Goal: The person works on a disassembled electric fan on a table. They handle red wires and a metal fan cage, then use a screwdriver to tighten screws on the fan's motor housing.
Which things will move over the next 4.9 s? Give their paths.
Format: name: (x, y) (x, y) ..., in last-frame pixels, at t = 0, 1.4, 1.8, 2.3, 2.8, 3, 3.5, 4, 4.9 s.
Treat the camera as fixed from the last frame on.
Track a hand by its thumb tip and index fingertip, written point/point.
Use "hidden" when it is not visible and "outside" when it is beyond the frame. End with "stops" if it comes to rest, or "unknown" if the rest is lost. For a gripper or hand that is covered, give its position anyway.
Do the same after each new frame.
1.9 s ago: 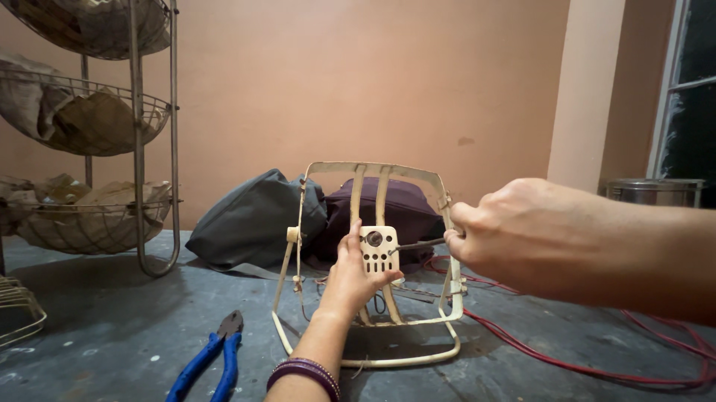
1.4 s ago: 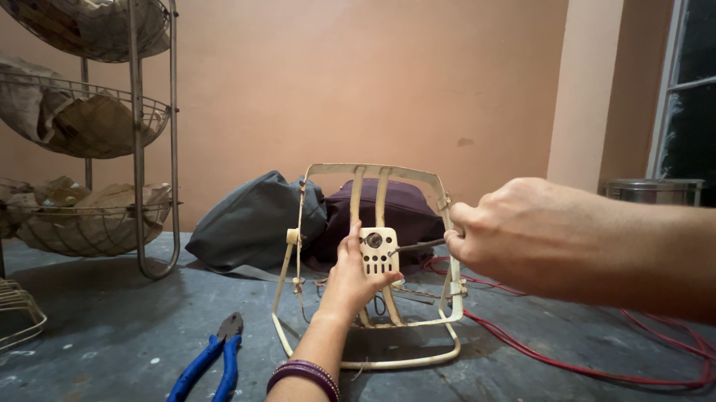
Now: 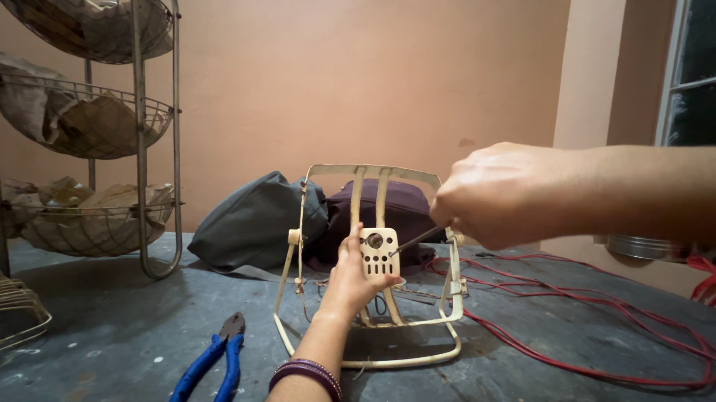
dark-handled screwdriver: (432, 232) (432, 244) (441, 243) (442, 242) (439, 242) (436, 245) (441, 241) (440, 243) (434, 244)
right hand: (473, 221)/(475, 230) (484, 247)/(479, 248) (477, 243)/(479, 256) (488, 243)/(448, 251) (488, 241)/(449, 247) (491, 248)/(440, 253) (473, 237)/(459, 252) (490, 236)/(459, 248) (485, 248)/(466, 249)

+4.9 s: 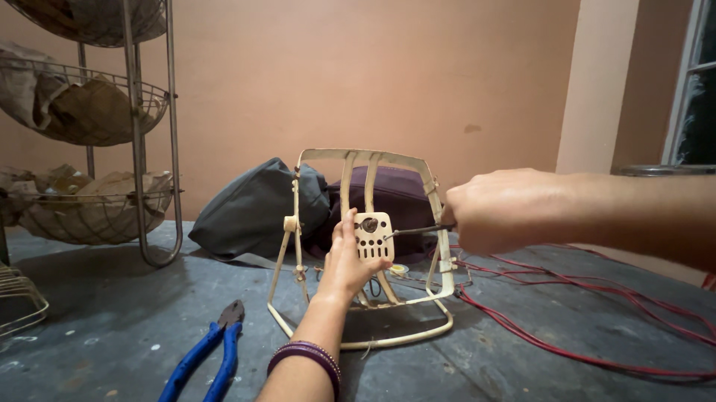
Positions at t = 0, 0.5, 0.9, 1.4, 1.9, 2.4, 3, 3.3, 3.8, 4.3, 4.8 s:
dark-handled screwdriver: (436, 228) (435, 229) (436, 232) (431, 235) (433, 229) (406, 229) (427, 228) (425, 226) (434, 220) (455, 182) (423, 221)
right hand: (490, 231)/(470, 233) (493, 234)/(444, 237) (484, 235)/(445, 233) (476, 255)/(471, 249) (454, 242)/(445, 239) (453, 238)/(473, 242) (473, 231)/(488, 232) (464, 227)/(479, 230) (476, 212)/(459, 220) (458, 187)/(464, 189) (428, 228)/(421, 244)

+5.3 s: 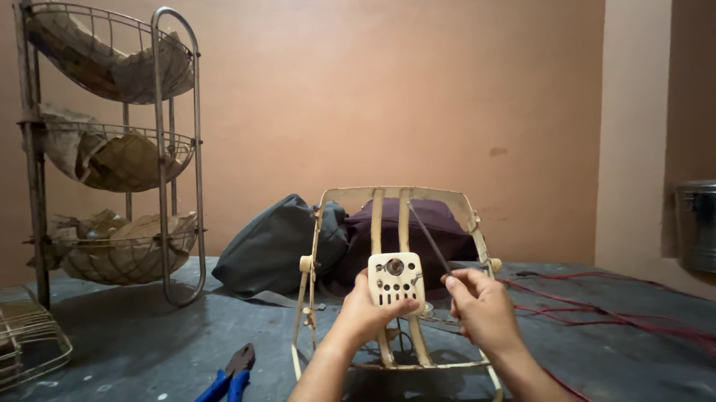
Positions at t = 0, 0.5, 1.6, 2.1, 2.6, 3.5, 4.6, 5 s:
dark-handled screwdriver: (445, 268) (453, 269) (462, 274) (442, 282) (423, 277) (411, 279) stops
right hand: (450, 281)/(445, 279) (455, 290)/(448, 271) (463, 284)/(464, 259) (462, 305)/(457, 289) (443, 292)/(439, 282) (455, 302)/(439, 293) (452, 309)/(437, 288) (451, 302)/(435, 286)

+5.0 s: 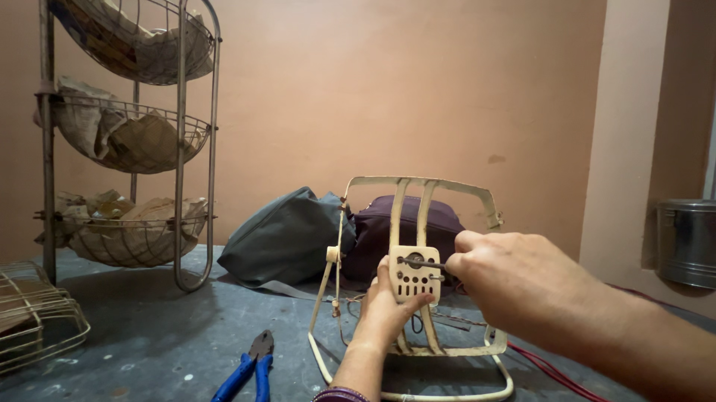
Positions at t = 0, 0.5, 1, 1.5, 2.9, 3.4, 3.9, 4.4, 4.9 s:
dark-handled screwdriver: (442, 267) (441, 269) (440, 267) (441, 265) (434, 248) (418, 258) (415, 258) (424, 257) (428, 252)
right hand: (484, 295)/(468, 279) (483, 292)/(470, 283) (485, 289)/(470, 280) (484, 289)/(470, 279) (450, 245)/(450, 249) (460, 273)/(460, 270) (464, 271)/(457, 266) (465, 267)/(459, 265) (459, 255)/(451, 254)

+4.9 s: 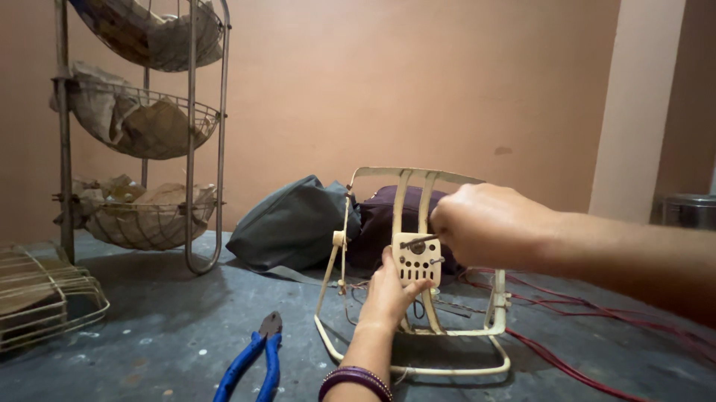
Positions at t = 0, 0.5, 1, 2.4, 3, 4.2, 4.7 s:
dark-handled screwdriver: (431, 238) (425, 247) (428, 245) (486, 223) (487, 242) (475, 245) (475, 245)
right hand: (461, 242)/(453, 241) (474, 260)/(458, 256) (464, 255)/(460, 256) (486, 235)/(479, 232) (510, 247)/(497, 244) (509, 252)/(496, 251) (512, 251)/(497, 250)

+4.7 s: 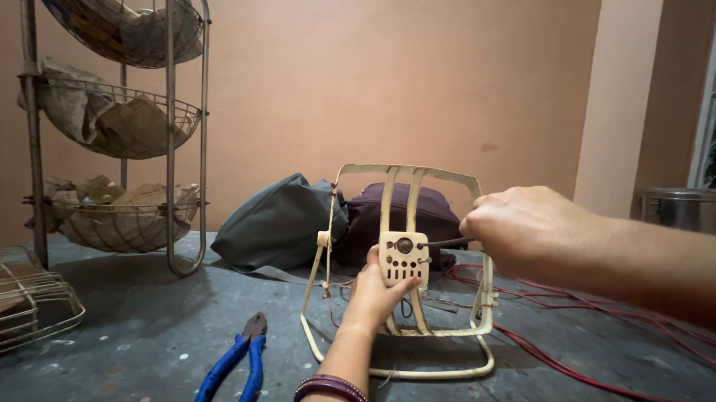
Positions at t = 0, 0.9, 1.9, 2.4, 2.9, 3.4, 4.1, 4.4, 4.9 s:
dark-handled screwdriver: (460, 241) (460, 241) (459, 243) (461, 244) (450, 244) (438, 223) (462, 251) stops
right hand: (497, 247)/(482, 246) (495, 249)/(486, 249) (497, 247)/(483, 248) (501, 247)/(479, 247) (493, 247)/(489, 250) (459, 204)/(466, 212) (512, 274)/(493, 257) (514, 272)/(495, 255) (509, 269)/(489, 249)

